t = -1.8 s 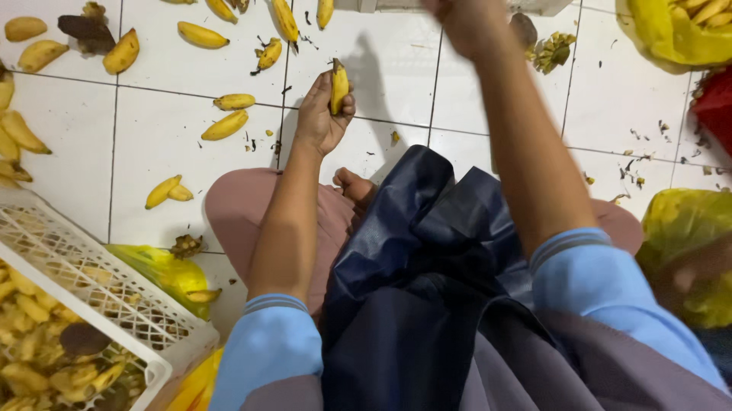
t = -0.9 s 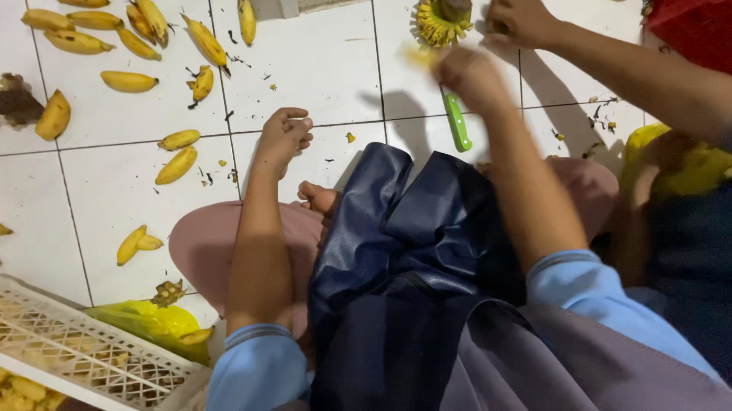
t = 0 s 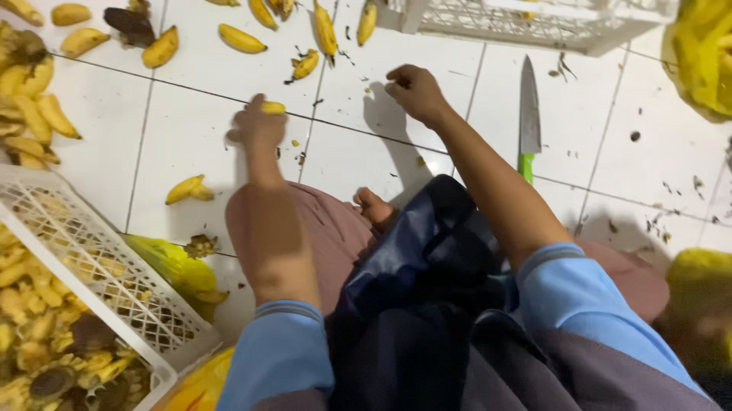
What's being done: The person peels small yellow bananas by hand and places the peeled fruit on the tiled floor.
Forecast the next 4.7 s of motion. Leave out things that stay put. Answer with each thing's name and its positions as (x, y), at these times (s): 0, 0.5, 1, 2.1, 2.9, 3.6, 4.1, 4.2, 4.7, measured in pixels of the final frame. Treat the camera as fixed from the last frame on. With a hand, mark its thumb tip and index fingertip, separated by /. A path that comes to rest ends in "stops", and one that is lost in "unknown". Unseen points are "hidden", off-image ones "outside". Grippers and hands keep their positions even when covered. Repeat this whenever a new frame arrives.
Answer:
green-handled kitchen knife: (530, 131) (530, 131) (530, 131) (530, 131) (408, 136) (412, 147) stops
small yellow banana: (276, 117) (305, 104) (319, 85) (311, 98) (320, 89) (479, 118) hidden hidden hidden
small yellow banana: (272, 108) (272, 108) (272, 108) (272, 108) (272, 108) (272, 108) (316, 100) (324, 99) (334, 99)
small blemished banana: (367, 22) (366, 32) (376, 71) hidden hidden hidden hidden hidden hidden
left hand: (280, 120)/(264, 101) (311, 111)/(312, 100) (317, 84)/(309, 62) (319, 87)/(318, 72) (303, 70)/(319, 63) (350, 99)/(348, 100) (314, 125)/(308, 106) (316, 118)/(308, 97) (340, 88)/(337, 75)
right hand: (388, 88)/(387, 82) (357, 36)/(350, 17) (383, 70)/(369, 48) unknown

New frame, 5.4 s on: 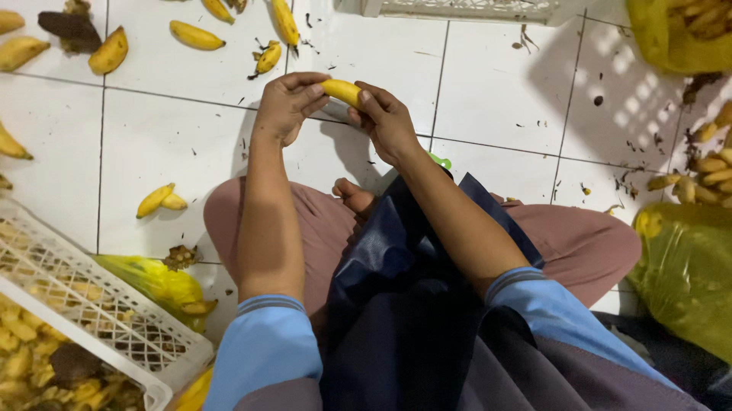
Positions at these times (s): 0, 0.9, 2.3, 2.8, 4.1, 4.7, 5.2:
yellow banana with dark tip: (285, 21) (285, 21) (332, 89) (343, 94) (357, 97) (363, 110) hidden
left hand: (324, 93)/(327, 84) (253, 70)/(263, 61) (322, 85)/(325, 65) (325, 94)/(329, 85) (347, 117)/(344, 90) (305, 96)/(294, 85) (221, 75)/(230, 82)
right hand: (363, 99)/(356, 91) outside (349, 90)/(348, 90) (362, 103)/(361, 89) (372, 113)/(369, 96) (379, 105)/(381, 112) outside

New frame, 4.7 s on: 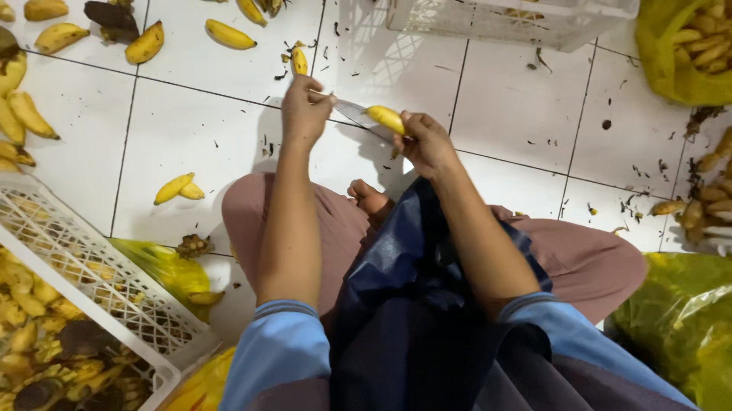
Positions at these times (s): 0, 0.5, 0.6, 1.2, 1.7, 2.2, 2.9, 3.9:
green-handled kitchen knife: (375, 123) (375, 123) (375, 123) (375, 123) (375, 123) (386, 127) (332, 110) (332, 110)
tiny spotted banana: (299, 60) (299, 60) (299, 60) (301, 69) (331, 97) (298, 72) (298, 67) (290, 81)
small brownish-yellow banana: outside outside outside outside outside outside outside (322, 12)
left hand: (336, 100)/(327, 89) (259, 74)/(267, 81) (249, 66)/(262, 84) (275, 73)/(267, 76) (337, 93)/(337, 87) (293, 62)/(286, 57) (284, 56)/(281, 52) (284, 73)/(272, 68)
right hand: (407, 113)/(407, 121) (423, 10)/(432, 3) (383, 32)/(380, 34) (297, 72)/(301, 58) (342, 99)/(347, 103) (406, 155)/(411, 131) (343, 27)/(357, 3) outside

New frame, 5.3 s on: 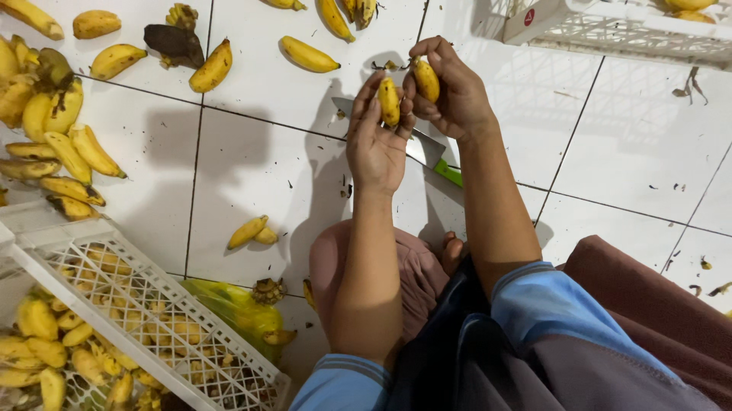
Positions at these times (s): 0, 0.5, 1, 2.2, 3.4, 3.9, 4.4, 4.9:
tiny spotted banana: (389, 102) (378, 90) (428, 94) (719, 217) (717, 189) (731, 198) outside (712, 217)
small brownish-yellow banana: (426, 80) (416, 73) (446, 92) (730, 207) (714, 179) (728, 185) outside (711, 205)
left hand: (380, 108)/(381, 83) (368, 102)/(369, 82) (439, 107)/(432, 74) (467, 174)/(456, 139) (459, 187)/(453, 151) (458, 180)/(448, 144) (460, 185)/(444, 146) (454, 191)/(437, 153)
right hand: (430, 62)/(416, 64) (428, 85)/(420, 65) (427, 106)/(439, 80) outside/(725, 208) (709, 199)/(704, 181) outside outside (715, 215)/(723, 203)

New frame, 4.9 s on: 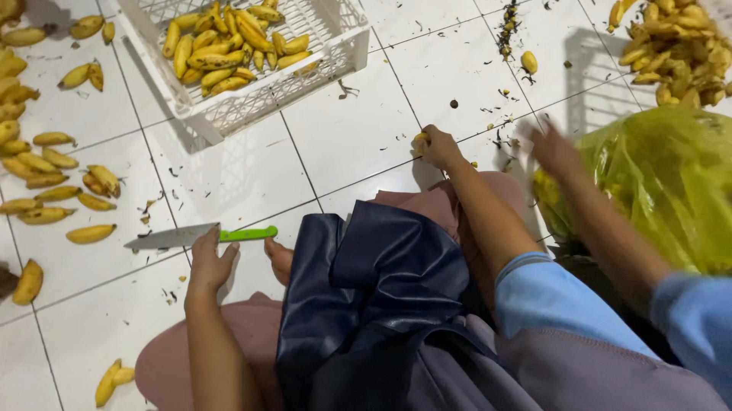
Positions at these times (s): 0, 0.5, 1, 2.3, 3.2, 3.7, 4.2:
tiny spotted banana: (420, 145) (415, 148) (413, 151) (425, 119) (454, 125) (460, 116) (410, 135)
small brownish-yellow banana: (422, 138) (421, 140) (419, 143) (436, 108) (466, 113) (474, 109) (416, 121)
tiny yellow banana: hidden hidden hidden (374, 175) (374, 175) (367, 180) (281, 220)
left hand: (239, 249)/(217, 233) (236, 253)/(214, 239) (237, 253)/(216, 241) (239, 254)/(218, 240) (386, 199)/(386, 177) (377, 199)/(378, 186) (291, 233)/(290, 207)
right hand: (415, 144)/(419, 134) (417, 150)/(415, 135) (418, 151)/(415, 137) (437, 124)/(442, 107) (466, 122)/(475, 106) (480, 114)/(484, 106) (427, 127)/(423, 123)

